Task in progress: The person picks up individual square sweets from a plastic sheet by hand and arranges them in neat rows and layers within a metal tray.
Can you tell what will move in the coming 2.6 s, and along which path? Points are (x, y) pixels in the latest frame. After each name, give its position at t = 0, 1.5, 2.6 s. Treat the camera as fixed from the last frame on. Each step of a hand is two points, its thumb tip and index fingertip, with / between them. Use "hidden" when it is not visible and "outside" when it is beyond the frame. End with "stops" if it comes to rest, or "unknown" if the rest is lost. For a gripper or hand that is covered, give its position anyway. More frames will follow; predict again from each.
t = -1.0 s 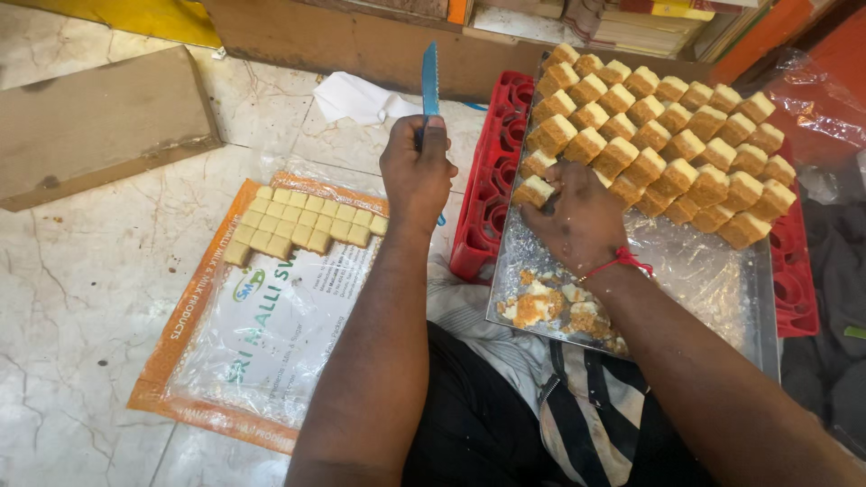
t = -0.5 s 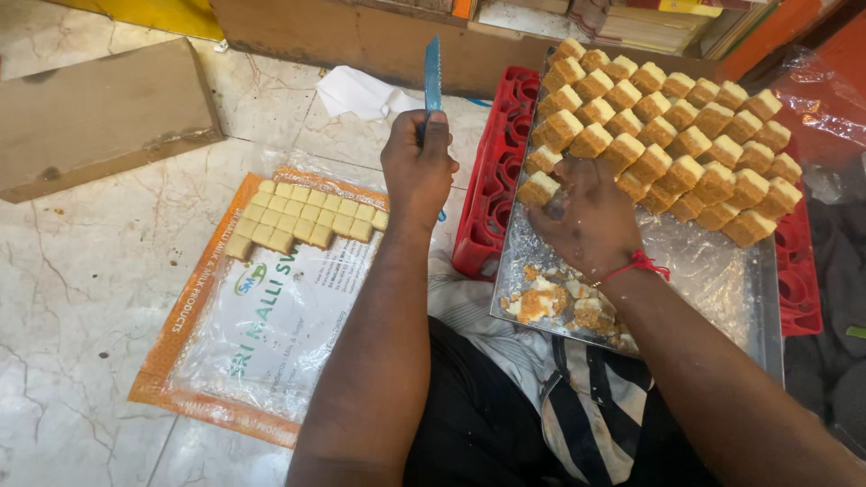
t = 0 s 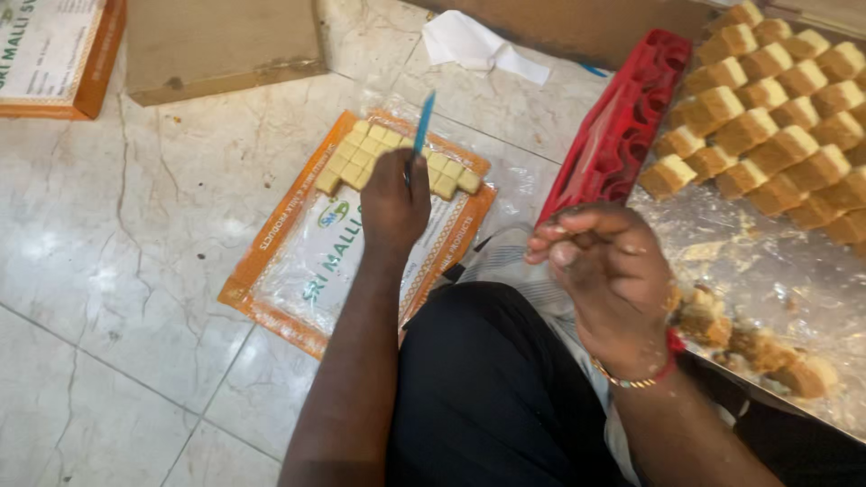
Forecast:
blue plastic knife: (421, 135) (458, 219) (431, 231)
pale yellow square sweet: (470, 181) (475, 197) (462, 216)
left hand: (421, 158)/(415, 155) (455, 242)/(447, 235) (431, 247)/(428, 251)
right hand: (562, 254)/(574, 233) (469, 213)/(482, 190) (464, 234)/(466, 203)

